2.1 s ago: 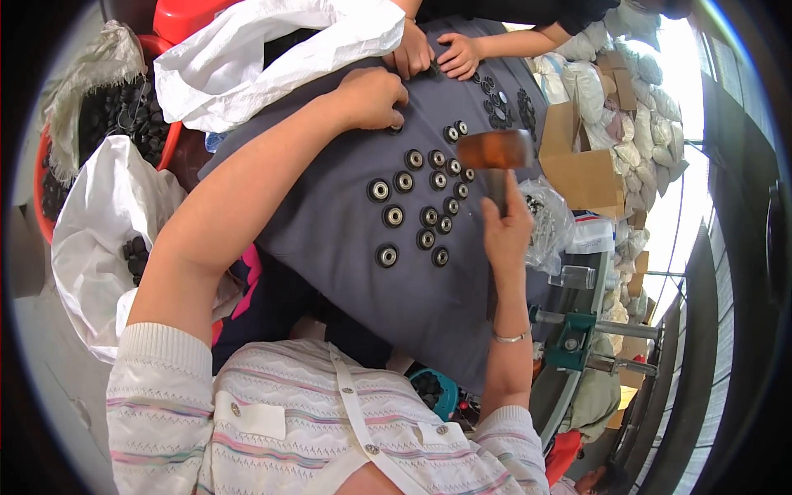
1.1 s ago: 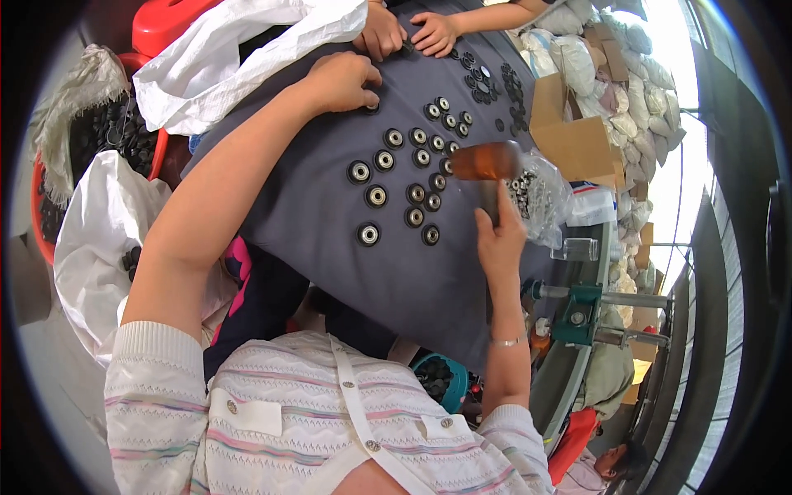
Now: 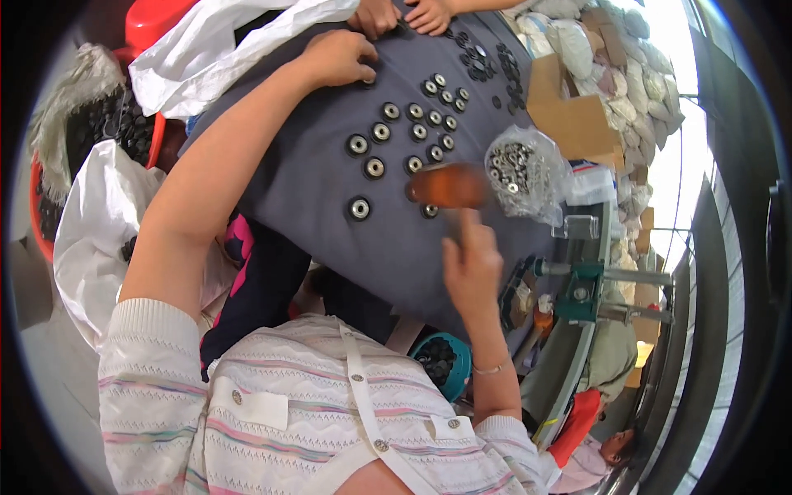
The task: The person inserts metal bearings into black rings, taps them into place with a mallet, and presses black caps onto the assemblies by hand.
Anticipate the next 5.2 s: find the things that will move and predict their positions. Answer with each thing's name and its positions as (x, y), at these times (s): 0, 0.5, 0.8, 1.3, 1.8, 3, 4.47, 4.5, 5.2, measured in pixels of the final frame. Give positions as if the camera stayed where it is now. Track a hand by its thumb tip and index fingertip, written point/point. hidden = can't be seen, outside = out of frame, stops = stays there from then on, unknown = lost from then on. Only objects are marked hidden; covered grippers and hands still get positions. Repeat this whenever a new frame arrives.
amber-headed mallet: (455, 213) (466, 238) (454, 228) (501, 253) stops
white woven sack: (223, 49) (223, 49) (223, 49) (240, 18) (250, 37) (247, 32) (261, 17) stops
handful of black caps: hidden hidden hidden hidden hidden hidden (425, 57) (427, 62) (409, 58)
left hand: (368, 77)/(372, 60) (372, 75)/(372, 61) (364, 69)/(366, 69) outside (302, 49)/(305, 45) (225, 76)/(229, 62) (414, 72)/(427, 49) (415, 74)/(431, 50) (433, 26)/(426, 37)
right hand: (450, 236)/(470, 202) (454, 263)/(480, 227) (451, 251)/(473, 218) (504, 259)/(514, 247) (441, 244)/(442, 235) (417, 97)/(433, 78) (389, 137)/(407, 117) (390, 137)/(408, 116) (403, 132)/(413, 118)

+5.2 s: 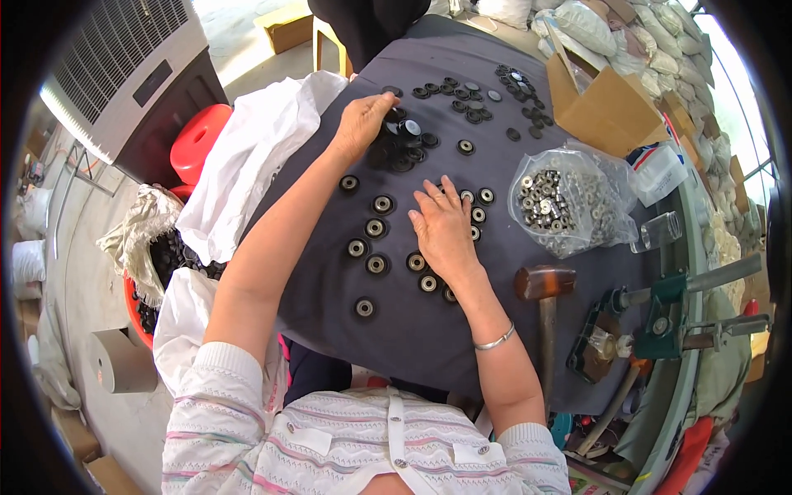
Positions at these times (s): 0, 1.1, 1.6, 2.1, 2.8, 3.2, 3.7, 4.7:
black ring with metal bearing: (349, 183) hidden hidden (352, 183) (399, 214) (403, 221) (403, 221) (385, 277)
black round cap: hidden hidden (416, 186) (416, 192) (401, 202) (403, 211) (403, 212) (383, 267)
left hand: (394, 97)/(401, 107) (397, 176)/(395, 165) (403, 173)/(411, 171) (355, 186)/(346, 177) (385, 203)/(390, 195) (382, 209)/(391, 203) (380, 213)/(389, 207) (373, 280)/(360, 256)
right hand: (411, 214)/(420, 195) (432, 196)/(437, 183) (423, 191)/(424, 183) (420, 197)/(418, 190) (400, 220)/(404, 208) (401, 225)/(412, 221) (398, 229)/(412, 210) (375, 271)/(379, 242)

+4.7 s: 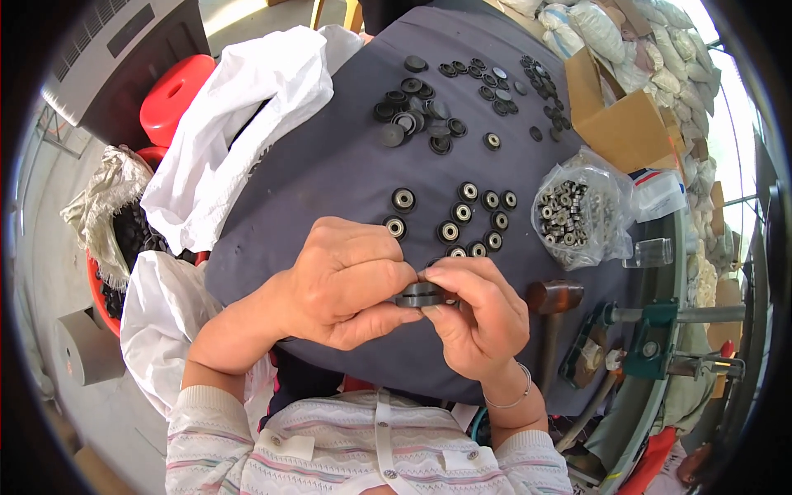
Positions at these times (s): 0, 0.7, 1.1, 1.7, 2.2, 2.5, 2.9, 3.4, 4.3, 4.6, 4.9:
amber-headed mallet: (553, 323) (553, 323) (553, 323) (553, 323) (553, 323) (553, 323) (553, 323) (544, 321) (534, 359) (533, 338) (532, 330)
black ring with metal bearing: (420, 299) (416, 291) (407, 293) (427, 275) (471, 353) (468, 363) (479, 351) (471, 341) (473, 347) (468, 349) (447, 396)
black round cap: (420, 290) (417, 280) (410, 285) (430, 269) (477, 354) (474, 364) (480, 347) (472, 338) (474, 344) (469, 346) (447, 391)
left hand: (419, 314)/(400, 282) (418, 319)/(410, 273) (421, 323)/(414, 270) (430, 302)/(416, 284) (473, 385)/(483, 361) (466, 400)/(482, 371) (453, 349)/(466, 333) (463, 349)/(475, 329) (464, 344)/(483, 331) (461, 356)/(481, 328) (430, 406)/(463, 351)
right hand: (419, 300)/(432, 268) (408, 307)/(427, 267) (416, 304)/(430, 272) (429, 293)/(439, 279) (496, 360)/(482, 338) (489, 370)/(475, 343) (542, 323)/(562, 314) (533, 335)/(536, 327) (518, 376)/(547, 339) (524, 348)/(527, 326) (521, 340)/(526, 321)

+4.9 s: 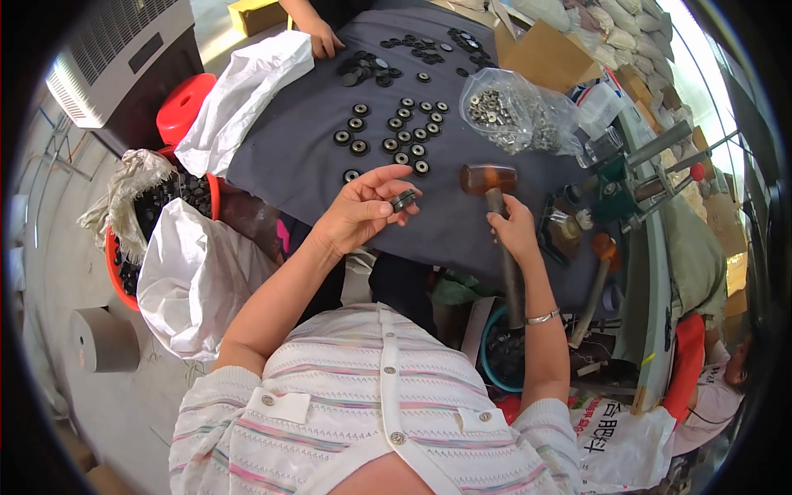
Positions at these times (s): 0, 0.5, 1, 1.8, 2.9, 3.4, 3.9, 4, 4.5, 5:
amber-headed mallet: (495, 205) (492, 193) (503, 196) (502, 203) (500, 201) (501, 200) (474, 170) (430, 140) (375, 125) (493, 178)
black ring with metal bearing: (403, 202) (340, 198) hidden hidden hidden hidden hidden hidden hidden hidden
black round cap: (402, 197) (339, 195) hidden hidden hidden hidden hidden hidden hidden hidden
left hand: (389, 206)/(408, 167) (317, 196)/(352, 177) (178, 284)/(170, 275) (351, 88)/(346, 76) (338, 145)/(344, 127) (343, 149)/(349, 130) (333, 131)/(335, 113) (322, 123)/(323, 109) (321, 120)/(323, 114) (340, 148)/(351, 127)
right hand: (487, 215)/(489, 202) (491, 203)/(497, 185) (501, 206)/(505, 188) (498, 211)/(509, 194) (499, 210)/(508, 192) (499, 211)/(510, 192) (481, 195)/(479, 154) (444, 170)/(434, 122) (401, 150)/(378, 118) (490, 199)/(501, 165)

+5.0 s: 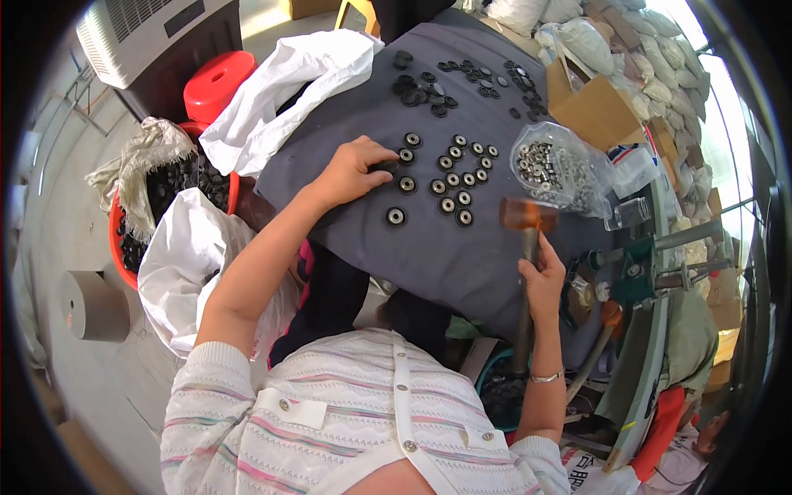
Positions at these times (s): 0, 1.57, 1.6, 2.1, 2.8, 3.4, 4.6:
amber-headed mallet: (530, 241) (539, 263) stops
black ring with metal bearing: (389, 170) (424, 298) (422, 299) (389, 291) hidden hidden hidden
black round cap: (389, 166) (424, 287) (422, 289) (390, 283) hidden hidden hidden
left hand: (383, 179)/(399, 159) (415, 306)/(426, 264) (416, 309)/(426, 271) (390, 309)/(375, 293) (320, 176)/(324, 160) (417, 107)/(411, 95) (380, 226)/(385, 196)
right hand: (521, 259)/(539, 227) (427, 302)/(431, 272) (425, 303)/(430, 273) (396, 295)/(394, 276) (480, 244)/(479, 238) (473, 251)/(474, 246) (426, 247)/(434, 222)

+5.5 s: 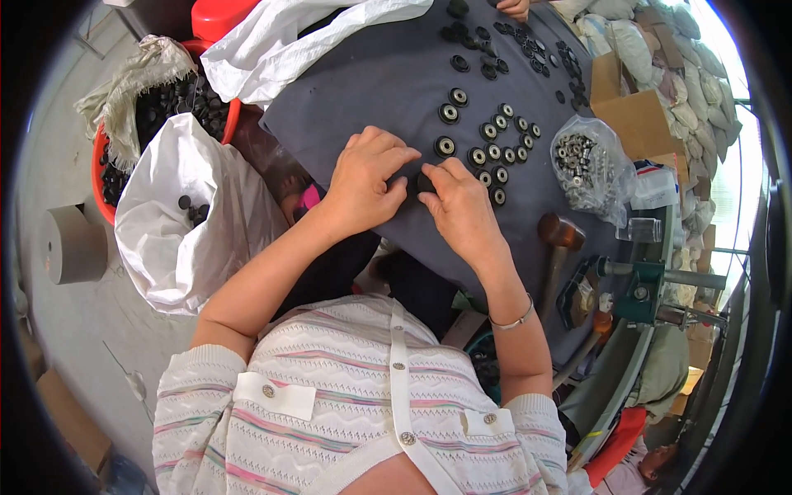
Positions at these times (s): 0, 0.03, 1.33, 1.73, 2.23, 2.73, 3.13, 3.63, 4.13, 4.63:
amber-headed mallet: (557, 257) (557, 257) (556, 255) (494, 218) (510, 217) (553, 257) (556, 258) (577, 293) stops
black ring with metal bearing: (421, 186) (421, 186) (420, 185) (425, 184) (431, 183) (426, 207) (427, 225) (424, 240) (446, 282) (448, 319)
black round cap: (422, 182) (421, 182) (420, 181) (425, 180) (432, 179) (428, 203) (430, 219) (429, 234) (450, 276) (451, 315)
left hand: (395, 180)/(414, 156) (395, 180)/(414, 156) (421, 196)/(435, 165) (390, 160)/(420, 123) (408, 159)/(424, 139) (423, 214)/(430, 197) (420, 225)/(427, 213) (422, 252)/(421, 227) (429, 284)/(439, 262) (440, 331)/(441, 306)
right hand: (426, 197)/(426, 168) (425, 197)/(425, 169) (541, 265)/(545, 253) (485, 238)/(504, 192) (496, 229)/(518, 194) (540, 257)/(548, 250) (541, 256)/(548, 249) (538, 254)/(566, 239) (432, 282)/(460, 266) (431, 311)/(448, 298)

